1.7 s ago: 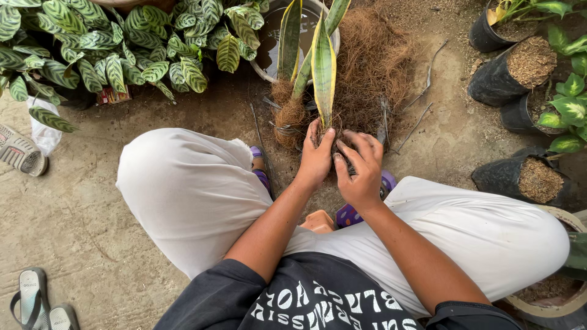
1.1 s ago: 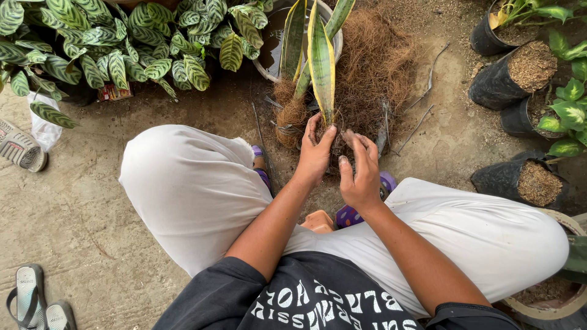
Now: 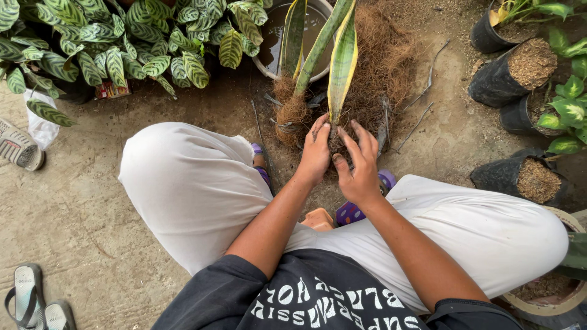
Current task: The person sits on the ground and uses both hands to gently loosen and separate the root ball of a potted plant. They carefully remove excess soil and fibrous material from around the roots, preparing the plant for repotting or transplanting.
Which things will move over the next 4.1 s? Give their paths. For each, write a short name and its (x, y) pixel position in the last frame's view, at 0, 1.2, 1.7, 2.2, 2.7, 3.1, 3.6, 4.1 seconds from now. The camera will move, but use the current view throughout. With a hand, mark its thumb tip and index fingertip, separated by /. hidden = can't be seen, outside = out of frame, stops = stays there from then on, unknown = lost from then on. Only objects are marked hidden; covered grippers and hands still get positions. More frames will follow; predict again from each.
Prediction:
yellow-edged snake plant with soil root ball: (338, 94) (328, 96) (330, 96) (333, 96) (330, 97) (331, 97) (328, 98) (326, 98)
left hand: (326, 125)/(333, 115) (331, 124)/(327, 115) (318, 118)/(329, 114) (325, 120)/(332, 113) (323, 122)/(331, 113) (335, 136)/(334, 112) stops
right hand: (336, 156)/(341, 130) (357, 146)/(345, 134) (332, 161)/(338, 131) (326, 165)/(337, 129) (329, 162)/(339, 128) (367, 151)/(357, 121) (335, 158)/(340, 125) (347, 158)/(342, 125)

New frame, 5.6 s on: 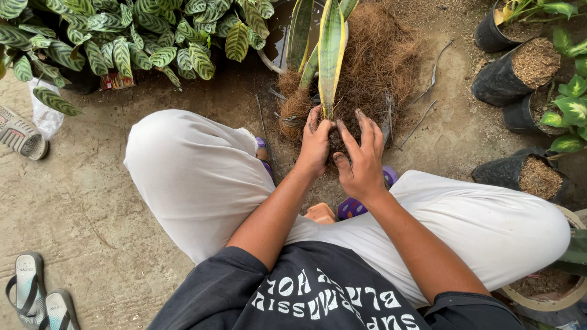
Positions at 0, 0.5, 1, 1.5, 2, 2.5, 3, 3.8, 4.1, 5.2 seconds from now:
yellow-edged snake plant with soil root ball: (327, 91) (332, 92) (331, 91) (327, 86) (333, 85) (332, 87) (329, 86) (328, 89) (332, 90) (342, 92)
right hand: (335, 154)/(340, 123) (334, 153)/(343, 125) (337, 152)/(339, 129) (347, 149)/(347, 124) (338, 155)/(340, 127) (337, 154)/(340, 128) (331, 156)/(341, 127) (340, 155)/(345, 127) (335, 156)/(344, 132) (345, 153)/(351, 131)

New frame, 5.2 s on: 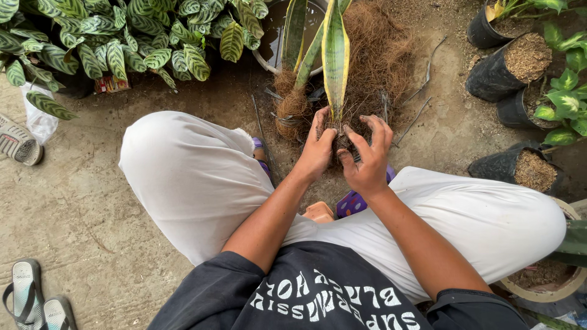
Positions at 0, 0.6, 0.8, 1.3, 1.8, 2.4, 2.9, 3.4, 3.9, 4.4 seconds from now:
left hand: (332, 130)/(335, 109) (329, 122)/(328, 103) (327, 120)/(325, 104) (333, 120)/(329, 104) (329, 123)/(325, 108) (337, 129)/(334, 108) (322, 120)/(329, 106) (339, 127)/(339, 107) stops
right hand: (340, 151)/(346, 129) (344, 154)/(343, 128) (329, 160)/(339, 132) (352, 147)/(347, 127) (326, 163)/(336, 135) (356, 140)/(352, 126) (342, 146)/(343, 133) (349, 141)/(353, 129) (344, 143)/(346, 132) (344, 145)/(346, 131)

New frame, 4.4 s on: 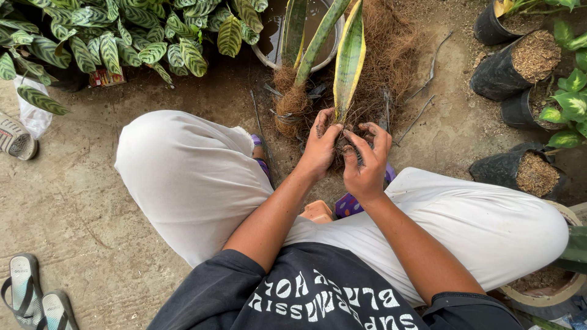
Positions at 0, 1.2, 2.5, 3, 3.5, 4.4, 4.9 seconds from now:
yellow-edged snake plant with soil root ball: (344, 92) (338, 91) (349, 92) (349, 95) (346, 93) (334, 97) (333, 98)
left hand: (339, 126)/(340, 113) (338, 126)/(336, 113) (340, 130)/(344, 113) (337, 128)/(343, 115) (340, 125)/(343, 111) (331, 118)/(333, 107) (330, 117)/(334, 107)
right hand: (345, 147)/(347, 133) (350, 141)/(356, 128) (343, 151)/(352, 133) (345, 150)/(350, 134) (362, 151)/(368, 128) (336, 175)/(346, 153) (333, 174)/(343, 152)

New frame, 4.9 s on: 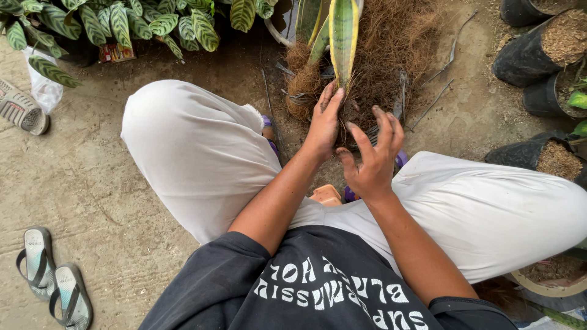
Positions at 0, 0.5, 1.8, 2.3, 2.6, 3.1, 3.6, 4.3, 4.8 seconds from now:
yellow-edged snake plant with soil root ball: (343, 70) (340, 62) (367, 57) (368, 57) (373, 51) (364, 45) (368, 42) (380, 46) (374, 43)
left hand: (339, 90)/(345, 81) (354, 103)/(342, 80) (365, 98)/(362, 78) (356, 103)/(362, 75) (365, 104)/(368, 77) (364, 103)/(360, 74) (365, 100)/(364, 73) (375, 102)/(372, 73) (371, 105)/(368, 73)
right hand: (340, 148)/(351, 126) (350, 147)/(355, 120) (375, 131)/(376, 120) (382, 120)/(391, 108) (378, 120)/(384, 109) (378, 114)/(385, 106) (377, 115)/(384, 105) (387, 116)/(391, 107) (392, 115)/(386, 105)

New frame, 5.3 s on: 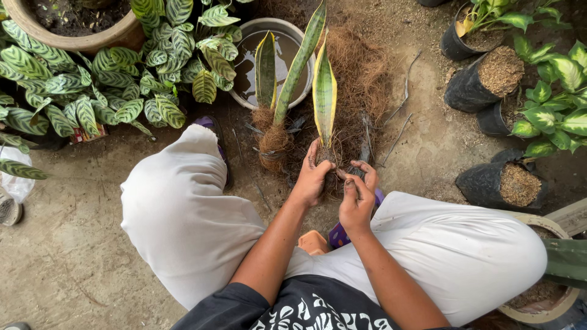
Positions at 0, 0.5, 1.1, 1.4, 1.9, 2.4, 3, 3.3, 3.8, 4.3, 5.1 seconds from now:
yellow-edged snake plant with soil root ball: (325, 120) (322, 122) (321, 121) (320, 121) (331, 118) (321, 117) (326, 121) (328, 127) (338, 127) (340, 128) (330, 130)
left hand: (331, 163)/(328, 137) (333, 166)/(327, 138) (336, 164)/(326, 136) (334, 165)/(326, 138) (338, 157)/(327, 140) (335, 159)/(320, 142) (336, 159)/(322, 141) (338, 164)/(328, 145) (339, 168)/(337, 152) (342, 171)/(334, 153) (342, 170)/(339, 159)
right hand: (347, 179)/(341, 176) (336, 187)/(341, 181) (354, 180)/(345, 171) (344, 181)/(342, 174) (346, 179)/(349, 174) (341, 176)/(344, 172) (344, 178)/(344, 173) (346, 177)/(347, 176) (350, 178)/(353, 171) (355, 173)/(350, 166) (353, 171)/(351, 166)

